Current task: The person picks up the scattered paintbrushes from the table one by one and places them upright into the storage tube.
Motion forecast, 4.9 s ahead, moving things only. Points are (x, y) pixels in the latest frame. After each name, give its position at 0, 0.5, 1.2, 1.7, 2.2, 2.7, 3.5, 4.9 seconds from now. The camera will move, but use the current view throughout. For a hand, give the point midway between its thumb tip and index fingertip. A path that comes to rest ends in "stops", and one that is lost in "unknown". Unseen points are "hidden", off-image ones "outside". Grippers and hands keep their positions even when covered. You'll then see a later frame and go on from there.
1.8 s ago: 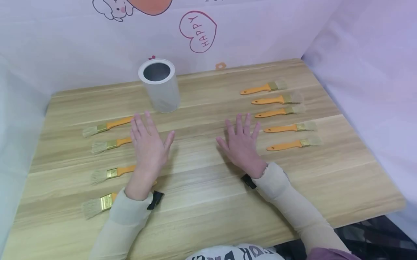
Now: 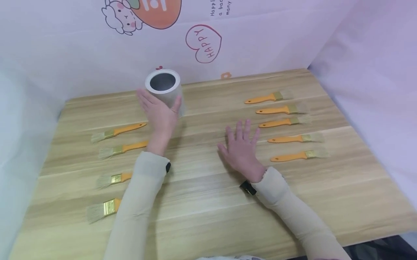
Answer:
white cylindrical storage tube: (165, 92) (165, 92) (167, 93) (168, 93) (170, 96) (180, 112) (191, 138) (192, 142)
left hand: (164, 91) (160, 77) (163, 77) (167, 80) (169, 83) (180, 103) (192, 132) (193, 135)
right hand: (227, 135) (227, 132) (225, 133) (224, 135) (226, 132) (238, 128) (245, 130) (310, 139)

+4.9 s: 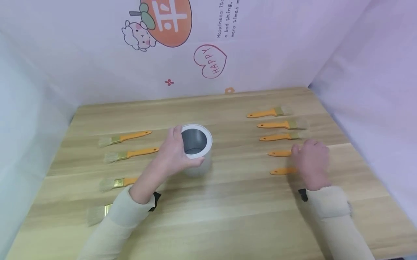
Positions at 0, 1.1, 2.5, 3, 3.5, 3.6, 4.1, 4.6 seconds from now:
white cylindrical storage tube: (195, 149) (196, 152) (199, 155) stops
orange-handled paintbrush: (297, 170) (297, 170) hidden hidden (312, 170) (311, 169) (307, 149) (314, 130)
right hand: (307, 151) (301, 158) unknown

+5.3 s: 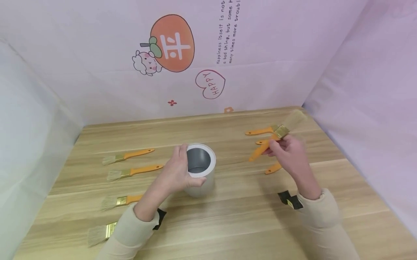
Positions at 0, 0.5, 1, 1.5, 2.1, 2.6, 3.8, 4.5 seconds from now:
orange-handled paintbrush: (275, 138) (239, 133) (215, 144) (205, 152) (196, 163) stops
right hand: (273, 140) (239, 138) (216, 150) (210, 155) (207, 154) (213, 150) (239, 155) (264, 167)

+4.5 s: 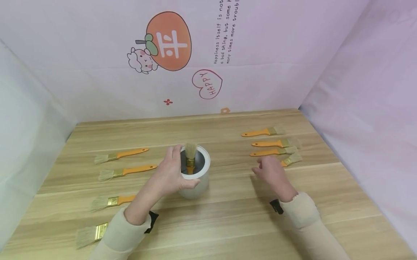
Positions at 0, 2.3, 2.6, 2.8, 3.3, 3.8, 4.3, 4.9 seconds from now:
orange-handled paintbrush: (284, 163) (281, 170) (286, 173) (290, 175) (292, 176) (297, 171) (305, 144) (308, 132)
right hand: (260, 168) (286, 170) unknown

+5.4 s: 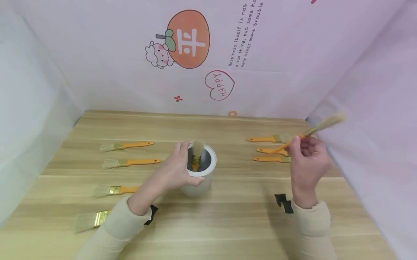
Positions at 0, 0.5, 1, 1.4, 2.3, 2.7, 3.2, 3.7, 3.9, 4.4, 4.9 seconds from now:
orange-handled paintbrush: (306, 134) (263, 139) (213, 143) (204, 145) (200, 158) (201, 162) stops
right hand: (300, 138) (259, 144) (214, 147) (204, 151) (197, 161) (205, 156) (245, 147) (262, 150) (269, 151) (279, 162) (284, 164)

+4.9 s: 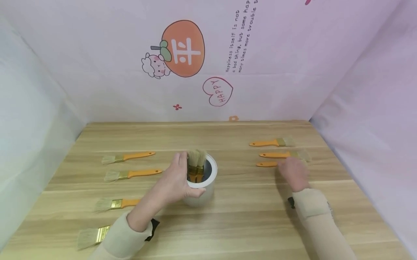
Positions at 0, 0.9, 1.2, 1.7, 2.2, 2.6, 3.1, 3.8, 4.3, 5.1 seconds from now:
orange-handled paintbrush: (281, 164) (282, 164) (286, 164) (288, 170) (294, 172) (296, 161) (292, 147) (270, 140) (249, 135) (214, 140)
right hand: (287, 169) (289, 166) (291, 167) (294, 171) (296, 175) (300, 165) (296, 152) (272, 143) (249, 140) (219, 147)

